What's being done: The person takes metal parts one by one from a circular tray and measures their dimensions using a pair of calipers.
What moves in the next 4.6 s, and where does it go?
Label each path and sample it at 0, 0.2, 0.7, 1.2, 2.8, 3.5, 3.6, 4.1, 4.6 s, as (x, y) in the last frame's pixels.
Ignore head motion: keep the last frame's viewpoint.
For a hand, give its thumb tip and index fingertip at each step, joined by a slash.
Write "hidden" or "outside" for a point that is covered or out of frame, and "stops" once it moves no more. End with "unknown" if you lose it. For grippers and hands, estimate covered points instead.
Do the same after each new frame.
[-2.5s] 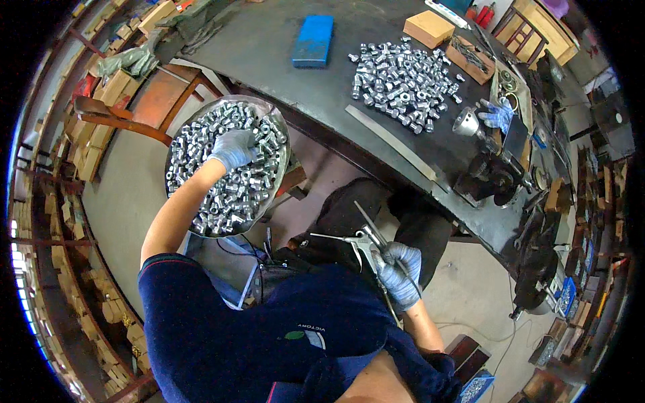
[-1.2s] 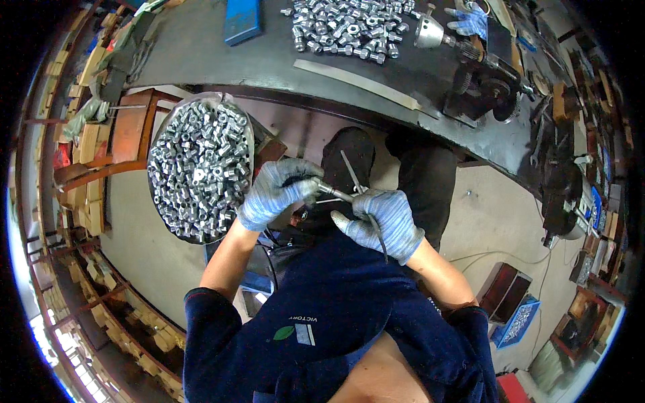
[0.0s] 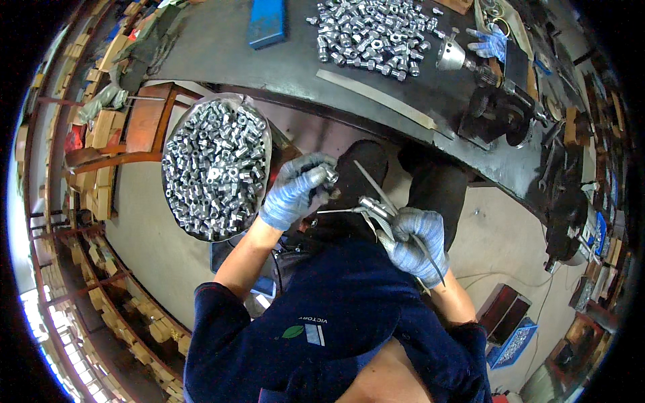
thin metal file and cylindrical plug gauge: (391, 213) (383, 231) (357, 211) (387, 211) (383, 211) (382, 211) (381, 213) stops
silver metal pipe fitting: (329, 176) (324, 175) (334, 184) (363, 47) hidden hidden hidden hidden hidden
silver metal pipe fitting: hidden hidden hidden hidden hidden hidden (241, 118) (334, 195) (340, 193)
left hand: (319, 171)/(332, 165) (329, 178)/(328, 164) (338, 192)/(345, 177) (365, 53)/(360, 41) (228, 116)/(229, 112) (245, 120)/(240, 115) (245, 120)/(244, 117) (318, 182)/(340, 185) (344, 197)/(351, 187)
right hand: (373, 238)/(402, 242) (367, 263)/(398, 260) (340, 232)/(365, 237) (369, 227)/(391, 237) (375, 225)/(394, 236) (371, 229)/(390, 235) (370, 227)/(389, 234) (360, 228)/(386, 231) (356, 227)/(380, 231)

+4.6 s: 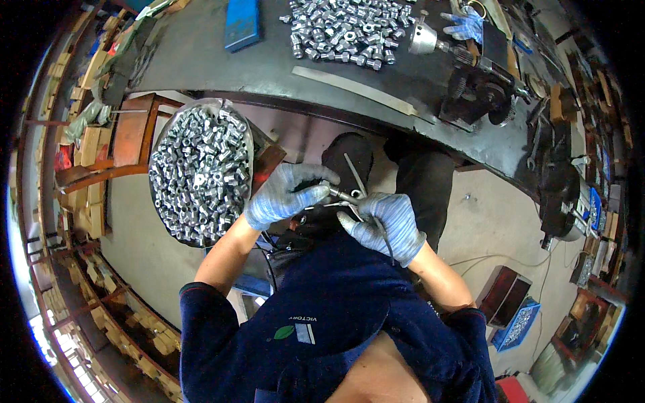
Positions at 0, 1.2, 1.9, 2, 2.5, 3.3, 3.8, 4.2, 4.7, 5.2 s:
thin metal file and cylindrical plug gauge: (361, 203) (343, 202) (381, 204) (385, 203) (371, 205) (374, 206) (373, 206) (359, 191) (365, 191) (379, 202)
silver metal pipe fitting: (322, 186) (326, 170) (345, 5) hidden hidden hidden hidden hidden hidden hidden
silver metal pipe fitting: hidden hidden hidden hidden hidden hidden (213, 131) (301, 168) (316, 171) (301, 155)
left hand: (327, 190)/(334, 180) (332, 172)/(330, 160) (355, 14)/(346, 7) outside (220, 122)/(221, 112) (221, 136)/(224, 129) (221, 136)/(221, 125) (305, 178)/(308, 164) (327, 189)/(331, 166) (310, 162)/(309, 150)
right hand: (342, 220)/(367, 222) (324, 220)/(346, 222) (364, 223)/(386, 230) (368, 221)/(389, 229) (361, 225)/(379, 229) (362, 226)/(382, 230) (359, 224)/(379, 229) (336, 213)/(365, 215) (340, 209)/(366, 212) (360, 222)/(388, 227)

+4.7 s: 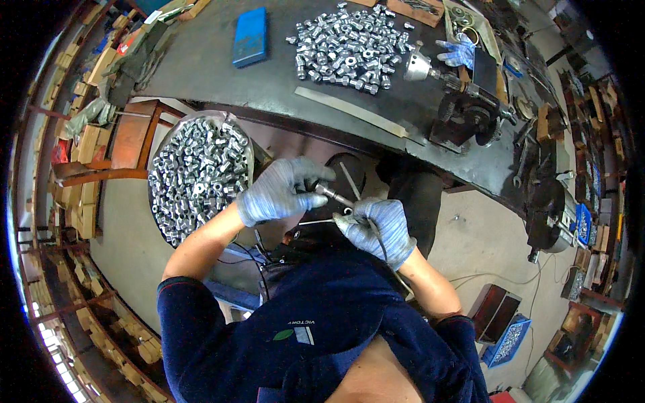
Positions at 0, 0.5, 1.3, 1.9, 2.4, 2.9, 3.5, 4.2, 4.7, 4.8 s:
thin metal file and cylindrical plug gauge: (359, 206) (372, 216) (359, 221) (377, 221) (385, 218) (379, 218) (367, 219) (370, 223) (360, 207) (356, 207)
silver metal pipe fitting: (314, 185) (301, 171) (302, 155) (316, 130) (330, 82) hidden hidden hidden hidden hidden
silver metal pipe fitting: hidden hidden hidden hidden hidden hidden hidden (227, 150) (306, 189) (308, 193)
left hand: (324, 202)/(328, 181) (309, 177)/(308, 166) (306, 160)/(307, 153) (296, 119)/(328, 124) (338, 71)/(341, 76) (310, 6)/(309, 1) (221, 157)/(217, 154) (236, 152)/(235, 149) (316, 201)/(319, 189) (317, 203)/(323, 192)
right hand: (336, 221)/(359, 225) (354, 234)/(380, 238) (340, 240)/(362, 245) (362, 235)/(382, 242) (370, 233)/(389, 241) (373, 236)/(385, 241) (360, 237)/(378, 242) (361, 238)/(377, 244) (337, 228)/(364, 229) (333, 228)/(360, 229)

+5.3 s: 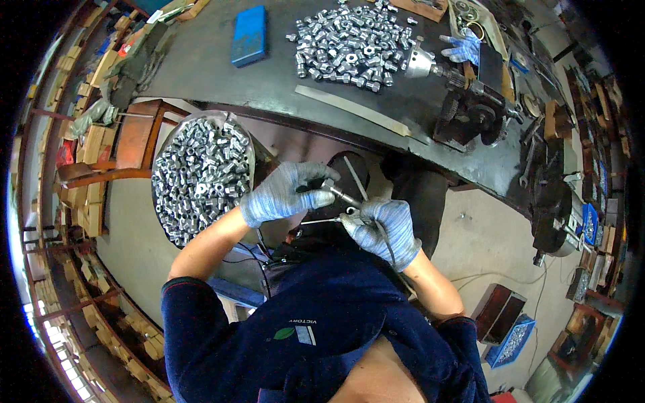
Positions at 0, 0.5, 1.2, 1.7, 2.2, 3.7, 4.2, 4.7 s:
thin metal file and cylindrical plug gauge: (365, 205) (368, 231) (371, 213) (378, 213) (361, 216) (364, 217) stops
silver metal pipe fitting: (324, 184) (308, 168) (312, 132) hidden hidden hidden hidden hidden
left hand: (331, 200)/(337, 181) (310, 171)/(313, 162) (319, 140)/(315, 132) (343, 19)/(343, 14) (227, 141)/(223, 133) (311, 189)/(327, 203) (328, 206)/(334, 201) (325, 207)/(332, 194)
right hand: (341, 222)/(363, 225) (348, 256)/(379, 256) (346, 231)/(371, 240) (360, 228)/(381, 239) (346, 233)/(365, 237) (342, 234)/(368, 239) (341, 233)/(362, 234) (358, 228)/(363, 227)

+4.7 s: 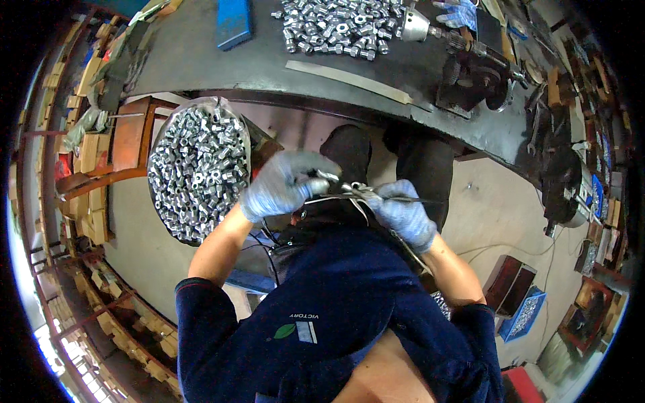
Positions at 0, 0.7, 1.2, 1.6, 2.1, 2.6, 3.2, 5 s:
thin metal file and cylindrical plug gauge: (371, 195) (365, 216) (371, 197) (383, 190) (366, 177) (378, 179) (382, 187) (373, 207)
silver metal pipe fitting: (324, 176) (311, 161) (316, 123) hidden hidden hidden hidden hidden
silver metal pipe fitting: hidden hidden hidden hidden hidden hidden (234, 128) (299, 164)
left hand: (326, 184)/(333, 169) (313, 165)/(317, 152) (321, 129)/(320, 115) outside (346, 167)/(351, 166) (233, 126)/(232, 121) (236, 132)/(232, 125) (305, 170)/(308, 154)
right hand: (364, 204)/(369, 202) (342, 242)/(370, 242) (347, 218)/(369, 221) (363, 203)/(379, 210) (354, 192)/(373, 196) (373, 192)/(382, 198) (370, 197)/(386, 204) (352, 235)/(383, 233)

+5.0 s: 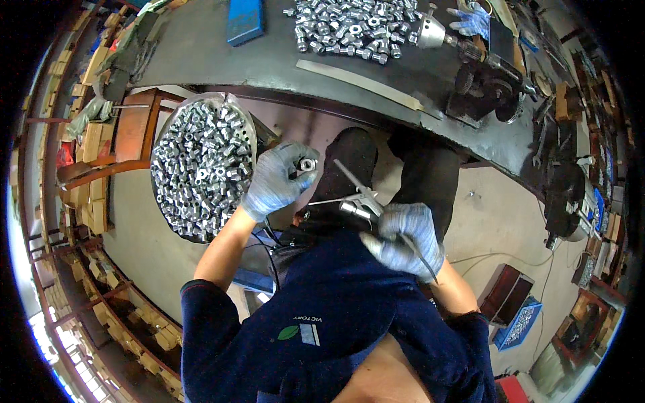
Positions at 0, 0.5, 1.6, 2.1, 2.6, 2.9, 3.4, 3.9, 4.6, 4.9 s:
thin metal file and cylindrical plug gauge: (380, 214) (357, 214) (400, 206) (380, 204) (382, 204) (374, 197) (371, 194) (379, 213) (365, 206) (384, 203)
silver metal pipe fitting: hidden hidden hidden hidden (256, 126) (310, 164) (324, 172) (304, 150) (318, 131) (351, 51)
left hand: (312, 171)/(316, 156) (317, 176)/(323, 163) outside (234, 131)/(236, 118) (259, 133)/(259, 124) (312, 174)/(316, 161) (330, 188)/(335, 162) (309, 153)/(312, 141) (325, 137)/(322, 128) (355, 57)/(345, 50)
right hand: (358, 240)/(388, 240) (336, 236)/(360, 238) (386, 223)/(404, 235) (369, 223)/(388, 229) (366, 223)/(390, 228) (349, 216)/(379, 220) (344, 215)/(375, 218) (359, 240)/(392, 240) (342, 227)/(370, 231) (360, 220)/(386, 229)

